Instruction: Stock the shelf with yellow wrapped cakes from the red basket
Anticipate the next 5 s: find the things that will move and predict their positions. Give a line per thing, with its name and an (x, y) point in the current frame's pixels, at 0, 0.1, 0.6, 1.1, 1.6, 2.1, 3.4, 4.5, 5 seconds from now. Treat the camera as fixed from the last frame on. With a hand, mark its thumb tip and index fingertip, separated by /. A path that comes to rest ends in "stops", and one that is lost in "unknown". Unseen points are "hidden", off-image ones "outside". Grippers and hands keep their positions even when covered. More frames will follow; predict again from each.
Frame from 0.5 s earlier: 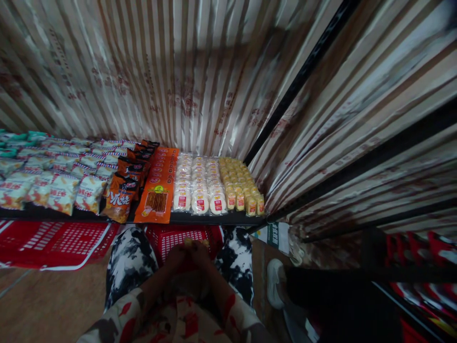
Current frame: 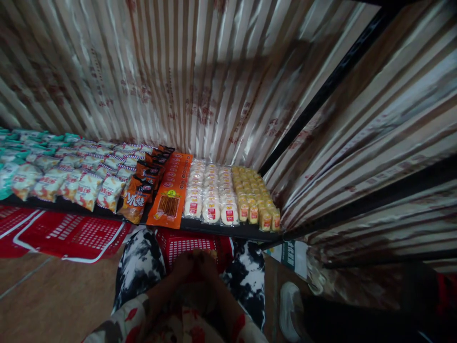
left hand: (192, 259)/(195, 260) (191, 256)/(193, 257) (202, 232)/(207, 221) (215, 215)/(214, 202) (208, 195)/(206, 185) (207, 179)/(203, 172) (208, 169)/(203, 162) (199, 228)/(201, 214) (201, 230)/(201, 215)
right hand: (198, 258)/(194, 257) (198, 256)/(194, 254) (222, 226)/(221, 215) (218, 214)/(219, 203) (210, 209)/(214, 196) stops

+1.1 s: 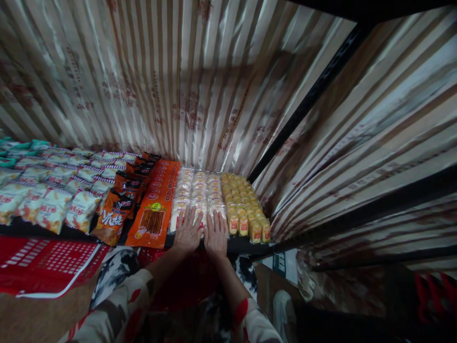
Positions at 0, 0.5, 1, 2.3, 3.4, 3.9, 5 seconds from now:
left hand: (203, 230)/(203, 215) (196, 207)/(194, 196) (195, 190)/(191, 181) (196, 178)/(191, 171) (186, 246)/(188, 229) (188, 248)/(188, 230) (191, 254)/(197, 240)
right hand: (206, 229)/(207, 216) (198, 223)/(202, 209) (199, 222)/(203, 208) (198, 222)/(203, 209) (197, 222)/(203, 209) (197, 223)/(203, 209) (214, 248)/(216, 233)

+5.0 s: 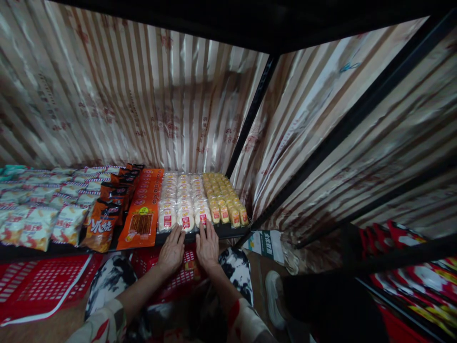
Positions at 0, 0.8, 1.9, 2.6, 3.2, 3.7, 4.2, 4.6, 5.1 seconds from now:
orange and black snack bag: (101, 227) (101, 227) (101, 227) (101, 227) (101, 227) (101, 222) (106, 222) stops
left hand: (180, 244)/(185, 232) (182, 245)/(187, 232) (175, 245)/(179, 229) (160, 252)/(164, 236) (132, 260)/(141, 241) (99, 243)/(90, 225) (101, 242)/(85, 227) (101, 240)/(88, 225) (103, 240)/(91, 225)
right hand: (200, 235)/(201, 222) (194, 236)/(192, 224) (190, 225)/(194, 213) (175, 234)/(176, 222) (148, 248)/(152, 236) (123, 240)/(130, 227) (108, 221)/(126, 213) (107, 213)/(116, 205) (112, 212)/(122, 208)

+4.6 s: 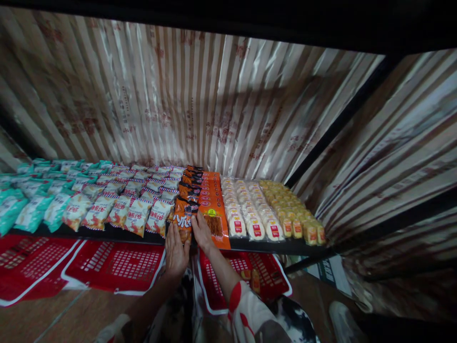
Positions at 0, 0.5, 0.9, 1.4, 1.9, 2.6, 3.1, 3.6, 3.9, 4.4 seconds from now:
left hand: (185, 239)/(175, 224) (185, 240)/(178, 224) (185, 241)/(179, 224) (181, 244)/(179, 223) (140, 241)/(140, 223) (115, 259)/(126, 232) (125, 245)/(137, 224) (118, 243)/(131, 225) (109, 248)/(125, 225) (82, 246)/(95, 223)
right hand: (193, 215)/(194, 208) (195, 214)/(195, 211) (194, 217)/(199, 212) (195, 217)/(204, 212) (151, 235)/(159, 224) (138, 234)/(153, 222) (148, 224)/(163, 215) (124, 230)/(133, 217) (123, 228)/(133, 216) (101, 225)/(111, 213)

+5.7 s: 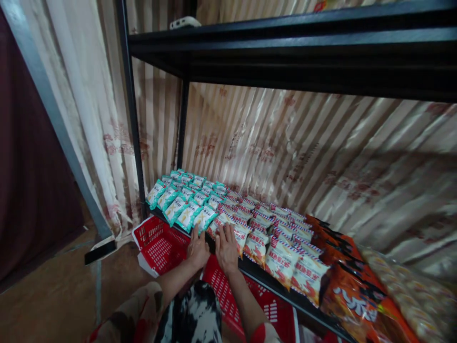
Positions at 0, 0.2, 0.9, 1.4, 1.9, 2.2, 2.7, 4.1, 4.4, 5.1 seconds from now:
left hand: (205, 244)/(204, 231) (197, 240)/(199, 225) (171, 226)/(176, 214) (171, 225)/(175, 213) (171, 226)/(175, 212) (172, 220)/(175, 208) (179, 212)/(183, 203) (183, 213)/(184, 200) (186, 215)/(186, 203) (183, 216)/(181, 203)
right hand: (217, 236)/(218, 225) (214, 236)/(215, 225) (185, 222)/(188, 215) (179, 220)/(185, 214) (177, 216)/(186, 213) (178, 213)/(185, 208) (183, 209)/(187, 200) (185, 203)/(188, 194) (186, 208)/(190, 200) (181, 210)/(187, 206)

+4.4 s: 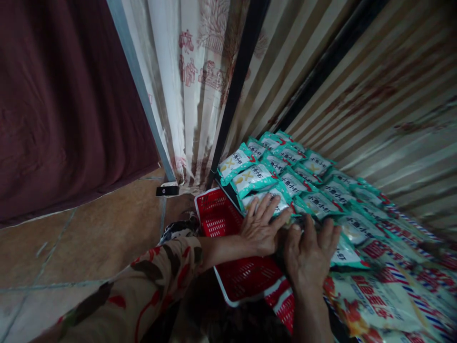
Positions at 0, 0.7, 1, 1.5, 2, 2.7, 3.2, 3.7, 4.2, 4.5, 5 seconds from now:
left hand: (284, 233)/(290, 210) (278, 232)/(282, 207) (274, 228)/(280, 203) (273, 225)/(279, 199) (273, 231)/(284, 206) (268, 223)/(277, 200) (273, 238)/(286, 221) (284, 256)/(298, 239) (277, 244)/(287, 224) (279, 243)/(287, 221) (284, 257)/(299, 238)
right hand: (294, 228)/(306, 213) (283, 227)/(291, 218) (285, 226)/(298, 217) (279, 223)/(298, 216) (277, 230)/(296, 223) (273, 229)/(291, 221) (280, 249)/(292, 233) (304, 282)/(310, 261) (303, 277)/(310, 258) (301, 271)/(310, 253) (297, 266)/(307, 250)

